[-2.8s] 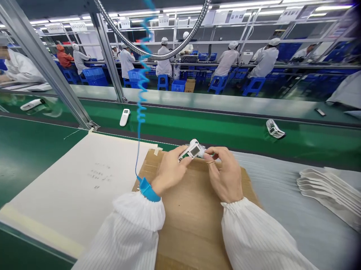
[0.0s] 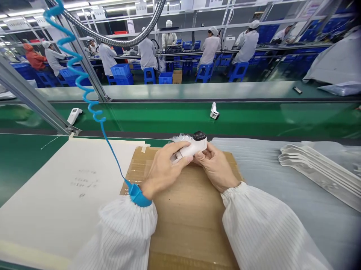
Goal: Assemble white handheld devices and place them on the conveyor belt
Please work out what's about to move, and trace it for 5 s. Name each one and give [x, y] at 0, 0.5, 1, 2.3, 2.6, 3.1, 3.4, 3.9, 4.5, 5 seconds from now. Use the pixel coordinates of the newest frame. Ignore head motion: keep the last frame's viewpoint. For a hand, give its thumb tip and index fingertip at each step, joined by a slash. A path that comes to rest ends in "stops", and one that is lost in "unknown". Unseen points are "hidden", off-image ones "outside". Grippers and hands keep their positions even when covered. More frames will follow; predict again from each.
white handheld device body: [191, 146] [210, 160] [188, 153] hidden [84, 118] stops
white handheld device body: [214, 111] [214, 111] [214, 111] [214, 111] [195, 99] [241, 136] [216, 161] [185, 148] [135, 135] [183, 149]
white plastic front cover: [192, 151] [211, 165] [190, 155] hidden [84, 118] stops
left hand: [190, 157]/[190, 144] [211, 177]/[202, 159] [197, 156]/[195, 144] unknown
right hand: [195, 150]/[192, 141] [222, 136]/[210, 153] [196, 145]/[187, 149] [204, 140]/[197, 139] [204, 139]/[198, 139] [210, 136]/[192, 142] [197, 144]/[194, 144] [198, 147]/[200, 143] [201, 147]/[201, 149] [202, 146]/[202, 150]

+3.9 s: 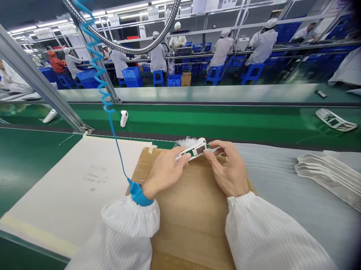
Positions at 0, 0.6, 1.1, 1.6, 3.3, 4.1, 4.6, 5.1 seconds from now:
white handheld device body: [192, 151] [158, 136] [195, 152] [189, 147] [164, 138] [166, 138] [179, 141] [175, 146]
white plastic front cover: hidden hidden hidden hidden [326, 198] [329, 194] [332, 191] [197, 156]
left hand: [189, 156]/[192, 160] [165, 139]/[168, 144] [189, 159]/[194, 157] [187, 153]/[190, 154] [173, 142]/[173, 144] [174, 142]/[173, 144] [185, 149]/[183, 146] [186, 150]/[180, 156]
right hand: [206, 151]/[208, 147] [208, 151]/[209, 153] [209, 151]/[210, 154] [203, 152]/[202, 154] [313, 179]/[334, 186] [263, 156]/[264, 158] [282, 166]/[304, 174] [188, 154]/[186, 147]

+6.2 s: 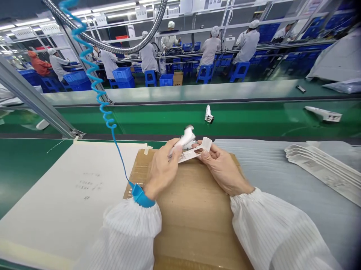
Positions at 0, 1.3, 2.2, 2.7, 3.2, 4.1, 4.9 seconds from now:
white handheld device body: [184, 140] [219, 163] [207, 155] [190, 157] [136, 115] [92, 122] [92, 122]
white handheld device body: [209, 114] [209, 114] [209, 114] [209, 114] [209, 114] [198, 172] [184, 150]
white plastic front cover: [193, 152] [220, 166] [207, 157] [190, 157] [136, 115] [92, 122] [92, 122]
left hand: [181, 146]/[184, 142] [216, 182]/[201, 167] [196, 160]/[195, 157] [194, 151]/[191, 165] [145, 111]/[142, 112] [188, 155]/[187, 143] [177, 154]/[182, 157]
right hand: [201, 148]/[195, 143] [228, 136]/[218, 151] [221, 137]/[209, 147] [205, 144]/[197, 141] [202, 146]/[201, 141] [191, 154]/[189, 145] [196, 154]/[198, 159]

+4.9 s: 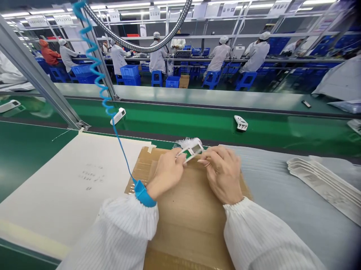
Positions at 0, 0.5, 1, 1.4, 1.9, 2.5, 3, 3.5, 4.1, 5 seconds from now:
white handheld device body: [190, 151] [177, 141] [161, 139] [167, 141] [178, 143] [180, 146] [200, 149] [216, 158] [196, 156] [150, 113]
white plastic front cover: hidden hidden hidden hidden [317, 175] [192, 152] [200, 154] [215, 163] [197, 158] [150, 113]
left hand: [181, 155]/[186, 158] [175, 144]/[178, 151] [163, 141]/[165, 146] [169, 138]/[171, 146] [186, 144]/[183, 148] [190, 152]/[186, 154] [195, 159]/[197, 150] [209, 173]/[207, 160] [205, 162]/[200, 149] [156, 113]/[151, 113]
right hand: [202, 157]/[203, 161] [198, 140]/[194, 139] [195, 144]/[195, 148] [290, 169]/[293, 168] [324, 190]/[329, 195] [195, 151]/[190, 141] [207, 151]/[202, 142] [227, 144]/[217, 150] [200, 152]/[194, 153] [212, 146]/[204, 146]

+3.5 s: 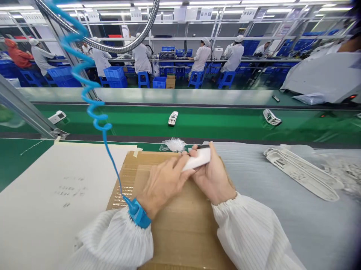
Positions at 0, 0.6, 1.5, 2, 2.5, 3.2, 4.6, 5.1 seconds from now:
white handheld device body: [197, 157] [176, 157] [134, 115] [116, 116] [68, 119] stops
white handheld device body: [173, 118] [173, 118] [173, 118] [146, 103] [144, 146] [166, 156] [169, 152] [168, 147]
white plastic front cover: [197, 161] [178, 158] [134, 115] [116, 116] [68, 119] stops
left hand: [193, 172]/[191, 158] [188, 161]/[183, 149] [139, 116]/[135, 115] [147, 112]/[142, 106] [148, 136]/[141, 133] [170, 167]/[171, 164] [179, 158]/[175, 157] [164, 150]/[167, 145]
right hand: [208, 141]/[199, 148] [182, 152]/[177, 153] [194, 144]/[187, 145] [194, 144]/[188, 146] [189, 147]/[188, 146] [180, 163]/[175, 169] [178, 151]/[177, 148] [187, 150]/[181, 147]

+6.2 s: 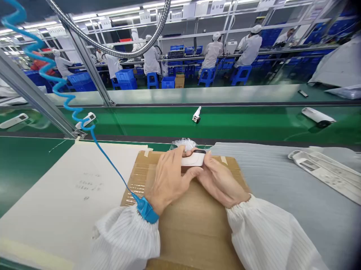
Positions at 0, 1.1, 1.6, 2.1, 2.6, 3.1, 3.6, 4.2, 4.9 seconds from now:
white handheld device body: [192, 158] [145, 113] [131, 119] stops
white handheld device body: [197, 115] [197, 115] [190, 127] [195, 163] [187, 155] [165, 144] [176, 146] [174, 146] [191, 147]
white plastic front cover: [192, 161] [145, 113] [131, 119] stops
white plastic front cover: [327, 176] [327, 176] [327, 176] [327, 176] [327, 176] [327, 176] [318, 167] [190, 148] [193, 152]
left hand: [199, 165]/[190, 149] [171, 115]/[166, 113] [188, 124]/[187, 123] [202, 158]/[192, 156] [182, 157]/[188, 158] [171, 144]/[173, 150] [189, 152]/[183, 151] [186, 148]/[184, 154] [193, 157]/[194, 146]
right hand: [202, 147]/[190, 151] [218, 144]/[203, 147] [224, 140]/[199, 146] [206, 150]/[202, 141] [201, 157]/[198, 162] [206, 143]/[204, 143] [321, 172]/[330, 178] [192, 147]/[189, 140] [202, 147]/[194, 143]

